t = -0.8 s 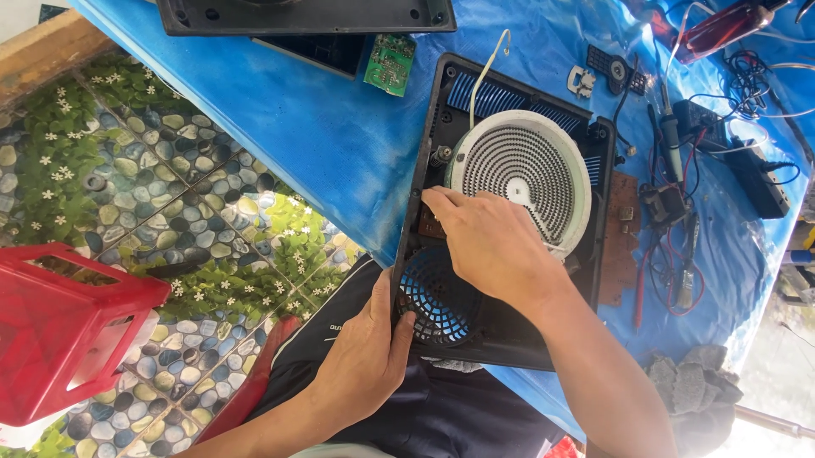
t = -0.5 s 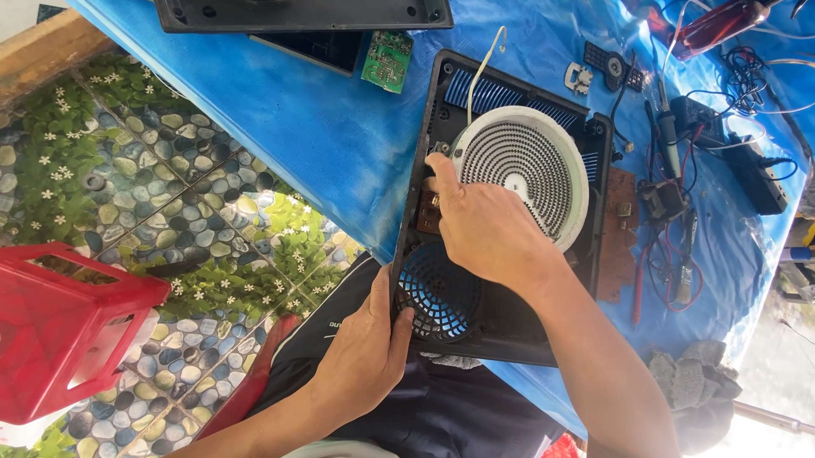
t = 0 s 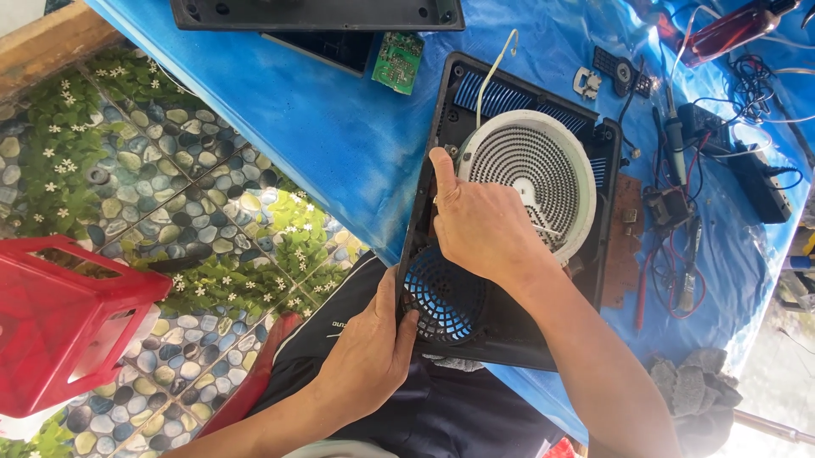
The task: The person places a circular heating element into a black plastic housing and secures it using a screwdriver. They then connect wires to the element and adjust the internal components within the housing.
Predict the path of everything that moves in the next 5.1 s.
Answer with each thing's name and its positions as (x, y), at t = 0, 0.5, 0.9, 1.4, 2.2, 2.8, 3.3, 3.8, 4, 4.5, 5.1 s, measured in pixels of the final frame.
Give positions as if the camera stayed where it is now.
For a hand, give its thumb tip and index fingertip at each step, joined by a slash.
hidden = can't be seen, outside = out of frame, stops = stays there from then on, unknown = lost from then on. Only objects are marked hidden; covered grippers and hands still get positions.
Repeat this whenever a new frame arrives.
clear-handled screwdriver with brass cap: (437, 200) (447, 203) (443, 250) (470, 214) (530, 134) (505, 131) (505, 132) (503, 130) (503, 129) (500, 121) (505, 112)
right hand: (441, 212)/(437, 150) (445, 252)/(435, 154) (456, 256)/(418, 190) (445, 265)/(431, 221) (527, 120)/(528, 116) (494, 124)/(501, 109) (496, 125)/(504, 102) (491, 122)/(496, 103) (488, 124)/(495, 101) (490, 120)/(485, 78) (479, 104)/(497, 76)

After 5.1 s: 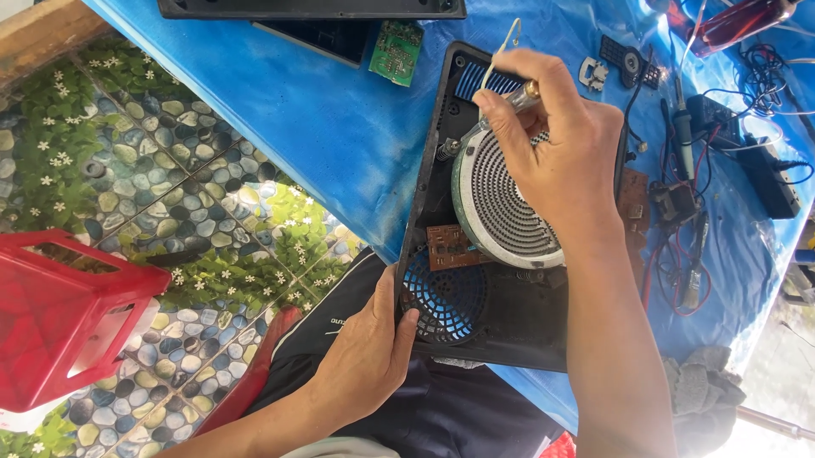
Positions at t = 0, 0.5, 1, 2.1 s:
left hand: (415, 314)/(400, 261) (414, 311)/(404, 261) (415, 312)/(400, 262) (457, 240)/(438, 196)
right hand: (479, 97)/(499, 67) (485, 95)/(519, 25) (482, 101)/(512, 31) (501, 110)/(510, 64)

